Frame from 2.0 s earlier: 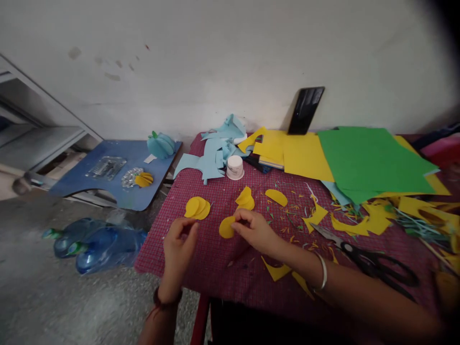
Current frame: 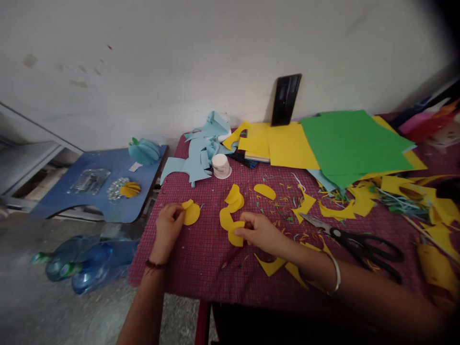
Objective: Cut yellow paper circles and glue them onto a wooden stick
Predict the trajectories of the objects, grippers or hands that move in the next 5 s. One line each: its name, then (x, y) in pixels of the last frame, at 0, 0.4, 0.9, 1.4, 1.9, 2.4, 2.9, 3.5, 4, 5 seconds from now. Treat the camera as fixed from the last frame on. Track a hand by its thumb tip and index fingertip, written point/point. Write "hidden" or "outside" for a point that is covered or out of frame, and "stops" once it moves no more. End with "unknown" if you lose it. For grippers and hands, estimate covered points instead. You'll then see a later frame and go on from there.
folded yellow paper circle: (265, 191) (265, 191) (261, 188) (261, 193) (333, 222) (345, 244) (316, 220) (298, 214) (290, 211) (284, 206)
folded yellow paper circle: (236, 234) (233, 243) (228, 232) (223, 223) (219, 216) stops
left hand: (183, 211)/(183, 210) (231, 244)/(230, 242) (232, 211)/(229, 196) (241, 213)/(243, 202) (260, 255)/(265, 243) (242, 239)/(241, 232) (281, 258)/(283, 249) (286, 213)/(284, 214) (281, 214)/(275, 215) (280, 206)/(277, 210)
right hand: (234, 231)/(241, 231) (238, 245)/(239, 247) (266, 189)/(268, 187) (263, 196)/(264, 197) (324, 230)/(319, 221) (343, 249)/(337, 248) (313, 224)/(312, 215) (298, 208)/(289, 210) (301, 211)/(296, 218) (289, 214)/(293, 214)

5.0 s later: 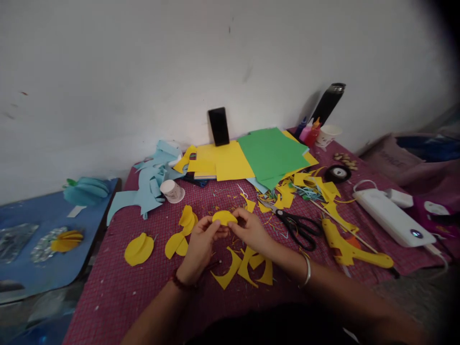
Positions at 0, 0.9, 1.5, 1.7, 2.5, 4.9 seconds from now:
wooden stick: (341, 224) (341, 224) (341, 224) (341, 224) (341, 224) (139, 240)
red pencil: (211, 265) (211, 265) (211, 265) (211, 265) (211, 265) (198, 270)
folded yellow paper circle: (224, 218) (228, 216) (227, 216) (231, 218) (237, 218) (239, 214)
folded yellow paper circle: (186, 216) (187, 214) (213, 230) (219, 229) (211, 233) (211, 233)
left hand: (219, 219)/(219, 223) (185, 216)/(179, 213) (208, 227)/(211, 231) (216, 228)/(219, 224) (230, 211)/(230, 200) (150, 254)/(165, 243)
right hand: (230, 223)/(232, 223) (234, 230)/(230, 233) (236, 228)/(230, 230) (235, 231)/(235, 233) (240, 216)/(236, 207) (208, 265)/(207, 265)

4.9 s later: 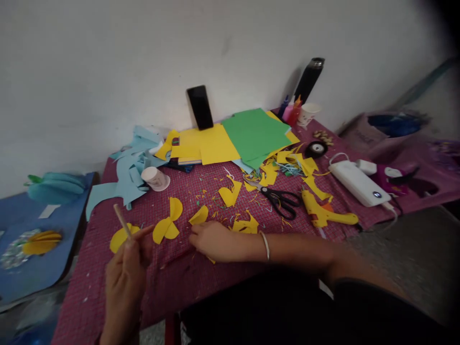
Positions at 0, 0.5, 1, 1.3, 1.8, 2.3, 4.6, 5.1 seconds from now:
wooden stick: (126, 228) (157, 219) (178, 213) (180, 226) (167, 248) (191, 228) hidden (201, 206)
red pencil: (193, 251) (272, 130) hidden hidden hidden hidden hidden hidden
folded yellow paper circle: (226, 196) (226, 196) (226, 196) (226, 196) (226, 194) (227, 195) (218, 191) (218, 191)
right hand: (201, 245)/(200, 245) (280, 142)/(277, 141) (291, 119)/(295, 119) (250, 166)/(246, 166) (236, 206)/(229, 206) (239, 202)/(233, 203) (387, 198)/(374, 195) (339, 224)/(319, 205)

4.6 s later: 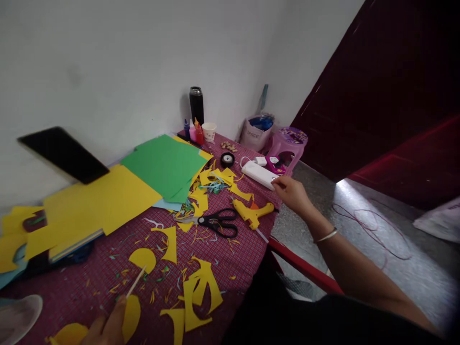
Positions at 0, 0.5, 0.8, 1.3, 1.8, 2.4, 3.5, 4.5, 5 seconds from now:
yellow hot glue gun: (249, 214) (245, 215) (220, 224) (159, 248) (159, 245) (163, 240) (165, 236) (160, 238) (172, 235)
wooden stick: hidden (122, 302) (104, 331) (108, 344) outside outside stops
right hand: (275, 186)/(269, 185) (262, 220)/(245, 212) unknown

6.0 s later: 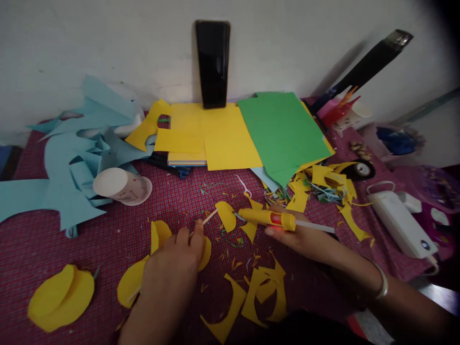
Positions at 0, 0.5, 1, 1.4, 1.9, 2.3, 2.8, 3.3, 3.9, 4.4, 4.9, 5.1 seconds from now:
yellow hot glue gun: (269, 218) (272, 226) (272, 229) (272, 232) (268, 236) (266, 236) (264, 233) (262, 228) (263, 228) (257, 220) (253, 212) (252, 209)
wooden stick: (181, 243) (181, 248) (181, 251) (186, 260) (185, 262) (185, 261) (186, 255) (182, 294) (179, 283) stops
left hand: (181, 247)/(199, 224) (182, 246)/(198, 225) (186, 249)/(203, 225) (196, 253)/(210, 232) (196, 253)/(209, 234) (196, 252)/(210, 233) (190, 248)/(206, 224) (189, 293)/(212, 266) (189, 271)/(206, 252) stops
right hand: (265, 227)/(264, 227) (269, 236)/(261, 227) (270, 240)/(259, 223) (271, 243)/(259, 227) (264, 247)/(264, 245) (262, 246)/(263, 247) (261, 244)/(255, 239) (259, 240)/(254, 235) (260, 238)/(256, 236) (255, 229)/(249, 227) (250, 221)/(244, 218) (248, 220)/(241, 216)

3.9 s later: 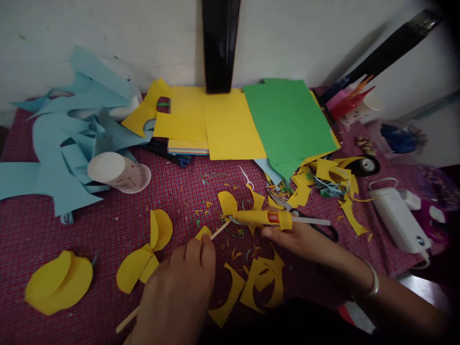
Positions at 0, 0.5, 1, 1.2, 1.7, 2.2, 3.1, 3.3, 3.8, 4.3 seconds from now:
yellow hot glue gun: (265, 219) (260, 212) (256, 203) (255, 201) (254, 198) (254, 199) (257, 203) (260, 209) (267, 221) (264, 215)
right hand: (262, 230)/(257, 228) (257, 221)/(251, 218) (253, 213)/(246, 209) (250, 212)/(243, 207) (250, 207)/(244, 208) (250, 208)/(249, 206) (253, 212)/(247, 205) (256, 219)/(253, 217) (262, 230)/(260, 228) (260, 225)/(257, 225)

